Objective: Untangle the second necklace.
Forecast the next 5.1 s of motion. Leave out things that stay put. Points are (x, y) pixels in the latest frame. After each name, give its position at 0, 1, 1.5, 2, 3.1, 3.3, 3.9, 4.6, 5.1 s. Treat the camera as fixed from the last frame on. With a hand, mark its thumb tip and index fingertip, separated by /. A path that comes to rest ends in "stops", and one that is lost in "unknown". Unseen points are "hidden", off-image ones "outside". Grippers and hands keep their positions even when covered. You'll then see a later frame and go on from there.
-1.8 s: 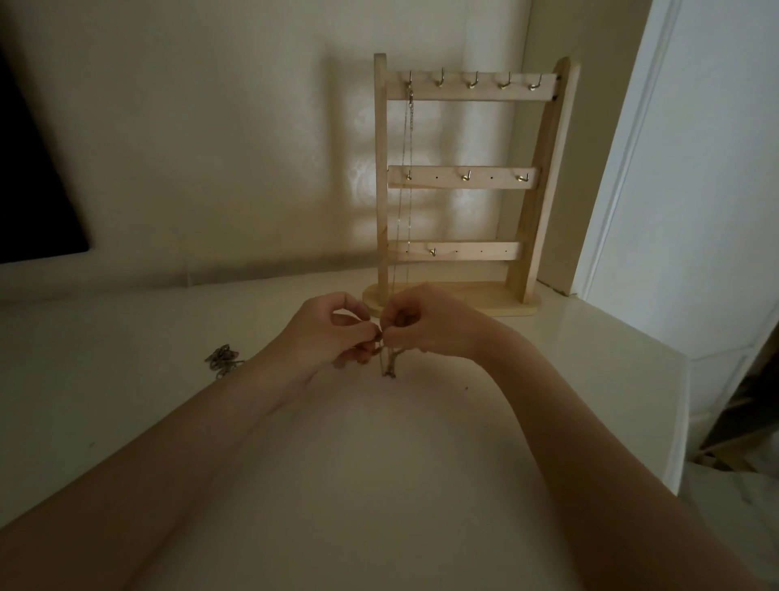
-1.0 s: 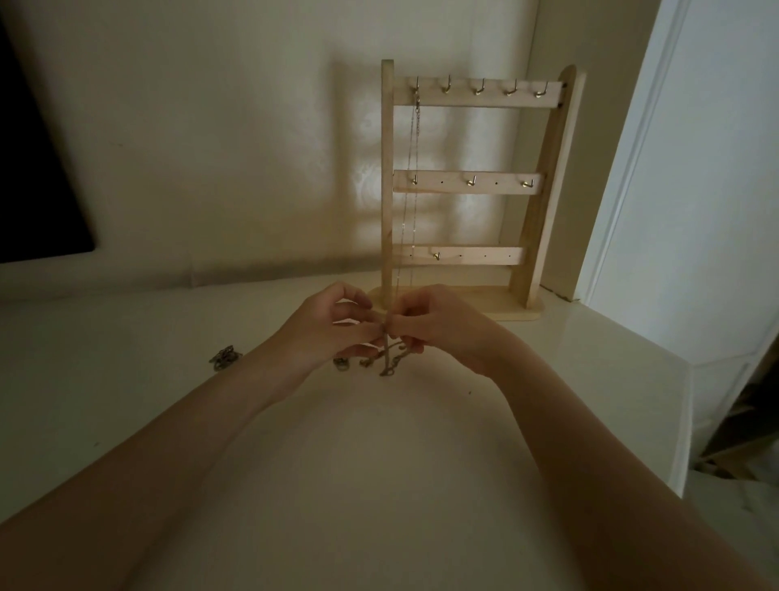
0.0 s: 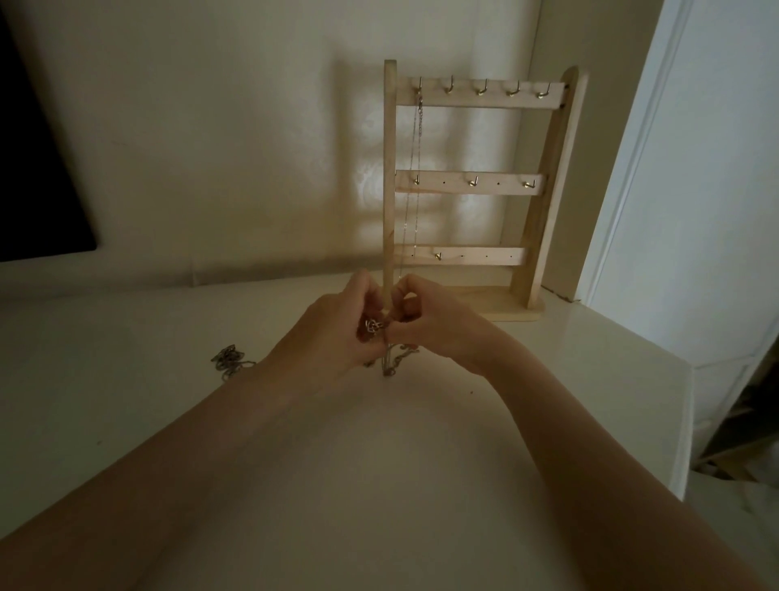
thin silver chain necklace with pendant: (383, 338) (374, 336) (376, 339) (376, 338) (387, 346) (393, 358) (372, 333) (387, 344) (384, 348)
left hand: (397, 337)/(383, 312) (381, 307)/(382, 320) (377, 295)/(382, 311) (381, 309)/(381, 325) (390, 321)/(392, 326) (399, 346)/(395, 345) (373, 301)/(379, 310) (388, 322)/(390, 324) (385, 321)/(382, 321)
right hand: (383, 337)/(391, 311) (393, 302)/(388, 315) (378, 313)/(376, 315) (382, 306)/(387, 315) (396, 330)/(403, 320) (393, 340)/(396, 337) (384, 307)/(376, 310) (387, 330)/(381, 316) (389, 330)/(387, 318)

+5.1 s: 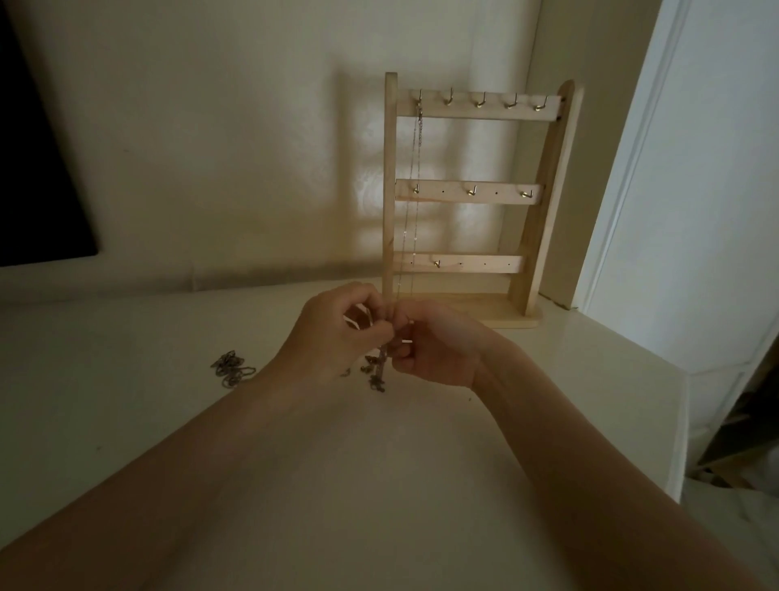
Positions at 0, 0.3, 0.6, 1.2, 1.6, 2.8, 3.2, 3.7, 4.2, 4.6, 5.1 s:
thin silver chain necklace with pendant: (383, 355) (384, 355) (379, 340) (373, 339) (383, 347) (380, 343) (365, 313) (362, 318) (374, 342) stops
left hand: (385, 328)/(382, 328) (383, 323)/(369, 324) (374, 313)/(358, 296) (369, 306)/(353, 291) (384, 322)/(371, 304) (345, 309)/(333, 299) (343, 312)/(333, 305) (343, 302)/(334, 298) (347, 300)/(346, 291) (358, 290)/(360, 286) (347, 296)/(344, 288)
right hand: (389, 336)/(387, 325) (394, 329)/(386, 321) (394, 315)/(396, 307) (374, 313)/(370, 310) (377, 325)/(371, 329) (411, 311)/(417, 318) (427, 289)/(432, 291) (413, 300)/(425, 311) (398, 315)/(394, 328) (404, 306)/(399, 321) (394, 317)/(392, 308)

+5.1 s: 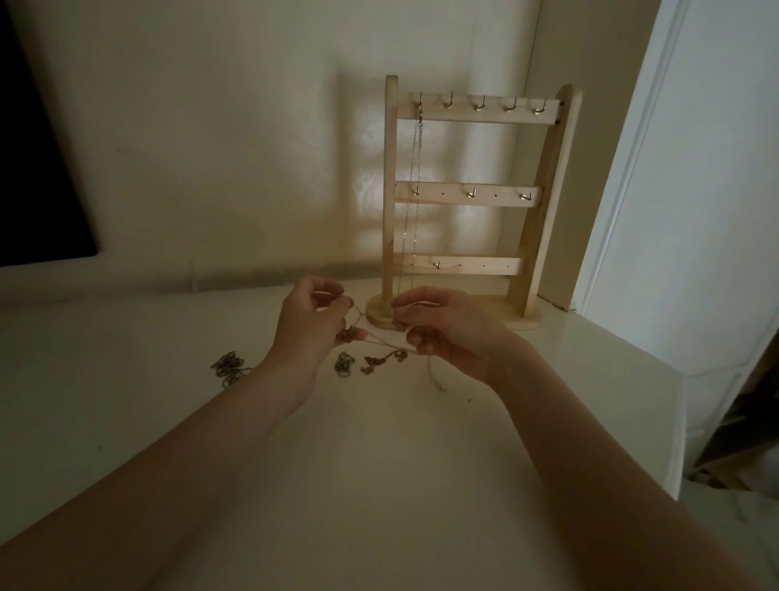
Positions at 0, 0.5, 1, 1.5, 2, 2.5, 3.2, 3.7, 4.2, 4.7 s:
thin silver chain necklace with pendant: (379, 340) (371, 339) (357, 347) (366, 351) (384, 340) (392, 331) (398, 346) (359, 321) (369, 298) (377, 323)
left hand: (347, 297)/(344, 290) (337, 296)/(340, 297) (332, 286)/(333, 285) (370, 288)/(374, 286) (395, 307)/(390, 307) (365, 314)/(375, 316) (399, 337)/(405, 331) (370, 287)/(377, 283) (331, 295)/(340, 287) (379, 307)/(382, 329)
right hand: (393, 318)/(392, 309) (398, 310)/(398, 308) (390, 342)/(403, 346) (369, 313)/(355, 319) (420, 285)/(417, 291) (451, 235)/(406, 290) (421, 300)/(413, 303) (369, 344)/(356, 331) (405, 298)/(393, 295) (371, 329)/(362, 322)

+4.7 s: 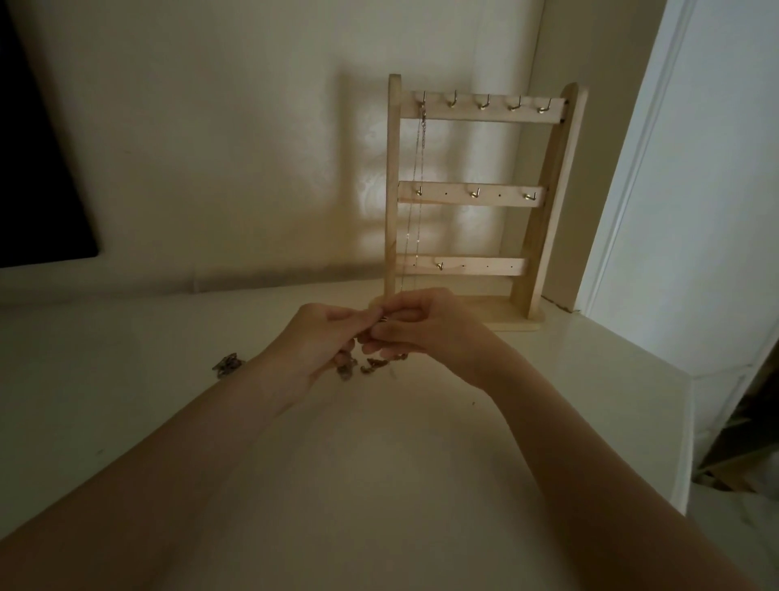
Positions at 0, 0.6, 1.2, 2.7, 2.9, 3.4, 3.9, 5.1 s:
thin silver chain necklace with pendant: (380, 324) (386, 329) (396, 320) (385, 347) (375, 341) (392, 349) (400, 343) (400, 343)
left hand: (383, 308)/(386, 329) (382, 313)/(381, 310) (398, 330)/(398, 328) (347, 300)/(343, 299) (372, 308)/(368, 306) (389, 323)/(384, 317) (395, 331)/(398, 325) (382, 333)/(389, 332)
right hand: (374, 330)/(365, 322) (399, 297)/(385, 298) (421, 276)/(409, 270) (456, 318)/(438, 319) (411, 320)/(404, 323) (390, 323)/(387, 326) (392, 307)/(387, 317) (397, 319)/(395, 325)

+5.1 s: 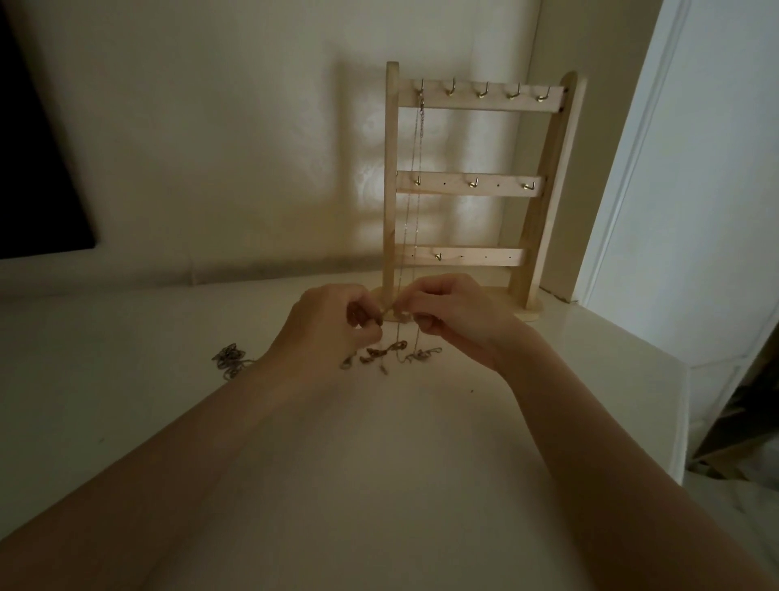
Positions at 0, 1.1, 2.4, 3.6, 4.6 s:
thin silver chain necklace with pendant: (398, 333) (383, 336) (387, 340) (388, 342) (377, 343)
left hand: (381, 323)/(387, 322) (382, 303)/(378, 299) (387, 314)/(389, 312) (391, 321)/(390, 328) (377, 310)/(382, 317)
right hand: (395, 309)/(393, 314) (390, 306)/(383, 313) (388, 313)/(384, 322) (388, 314)/(396, 321) (379, 320)/(376, 323)

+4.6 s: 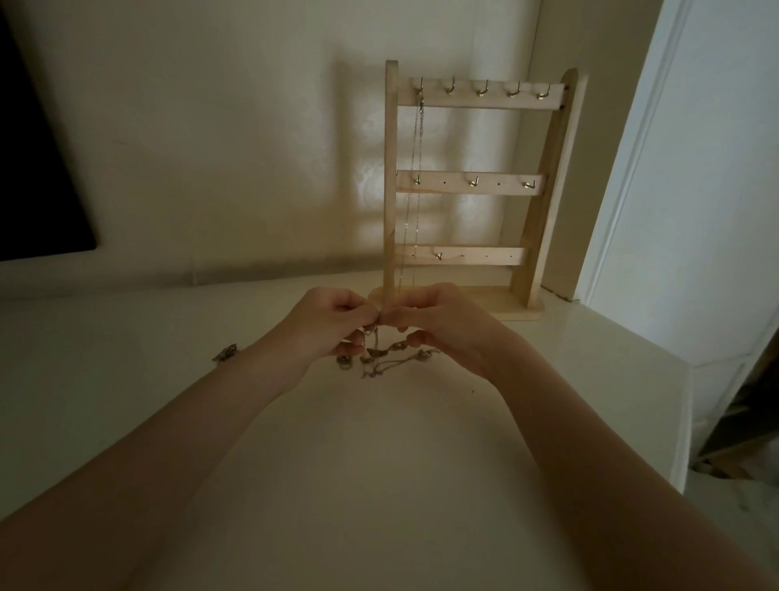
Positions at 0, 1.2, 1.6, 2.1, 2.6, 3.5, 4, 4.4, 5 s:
thin silver chain necklace with pendant: (377, 344) (374, 337) (382, 333) (391, 342) (382, 330) (392, 351) (391, 346) (388, 350) (381, 345)
left hand: (377, 310)/(382, 317) (360, 279)/(367, 275) (362, 282)/(376, 280) (388, 328)/(388, 308) (382, 315)/(376, 304) (385, 336)/(390, 328) (395, 329)/(394, 325) (389, 325)/(389, 330) (377, 327)/(377, 334)
right hand: (380, 320)/(376, 323) (378, 325)/(375, 326) (384, 298)/(380, 299) (390, 297)/(388, 303) (384, 296)/(385, 305) (385, 335)/(390, 341) (388, 331)/(397, 337) (379, 326)/(385, 337) (383, 323)/(389, 339)

